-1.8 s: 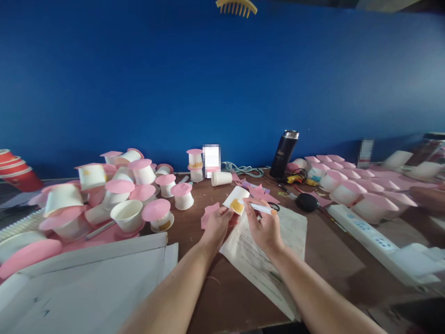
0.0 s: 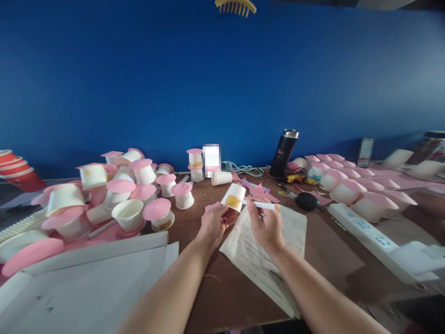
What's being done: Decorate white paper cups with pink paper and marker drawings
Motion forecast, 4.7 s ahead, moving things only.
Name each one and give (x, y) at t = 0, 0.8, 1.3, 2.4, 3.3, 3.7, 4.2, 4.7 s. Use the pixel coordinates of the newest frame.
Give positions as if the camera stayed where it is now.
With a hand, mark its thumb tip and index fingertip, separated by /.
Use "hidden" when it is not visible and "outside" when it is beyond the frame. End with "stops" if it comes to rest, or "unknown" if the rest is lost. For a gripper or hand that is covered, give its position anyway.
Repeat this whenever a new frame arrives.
white paper cup with yellow drawing: (234, 198) (244, 199) (239, 206) (231, 204) stops
white marker with orange end: (262, 205) (266, 198) (258, 201) (258, 213) stops
left hand: (230, 205)/(230, 205) (243, 209)/(244, 212) (235, 200)/(239, 201) (231, 200)/(230, 202) (233, 200)/(231, 202) (233, 200)/(231, 201) (232, 199)/(232, 200) (231, 199)/(229, 202)
right hand: (250, 202)/(244, 202) (256, 191)/(258, 188) (249, 197)/(249, 190) (248, 207)/(243, 200) (247, 207)/(242, 200) (247, 207)/(243, 201) (246, 208)/(241, 202) (245, 209)/(240, 205)

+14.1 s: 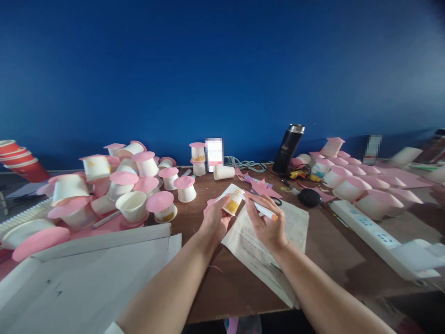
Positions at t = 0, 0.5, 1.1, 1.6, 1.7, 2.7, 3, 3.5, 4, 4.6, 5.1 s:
white marker with orange end: (261, 208) (261, 208) (270, 198) (261, 197) (261, 197) (262, 207) stops
left hand: (229, 195)/(225, 195) (227, 194)/(223, 193) (227, 193)/(228, 193) (234, 192)/(238, 194) (239, 195)/(241, 194) (236, 197)/(228, 199) stops
right hand: (249, 202)/(243, 196) (249, 201)/(244, 196) (258, 188)/(258, 182) (248, 194)/(248, 185) (248, 193)/(248, 185) (251, 200)/(245, 194) (251, 200)/(246, 194) (251, 199)/(245, 195) (248, 201)/(243, 198) (252, 199)/(246, 196) (252, 199)/(246, 196)

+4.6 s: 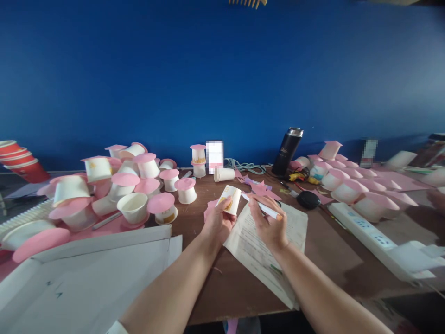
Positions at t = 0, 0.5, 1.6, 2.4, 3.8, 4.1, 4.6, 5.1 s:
white marker with orange end: (263, 207) (263, 208) (262, 208) (256, 199) (264, 205) stops
right hand: (253, 201)/(247, 198) (253, 200)/(247, 198) (252, 200)/(246, 197) (244, 199)/(243, 190) (253, 200)/(249, 195) (253, 201)/(249, 195) (252, 201)/(247, 197) (250, 201)/(246, 199)

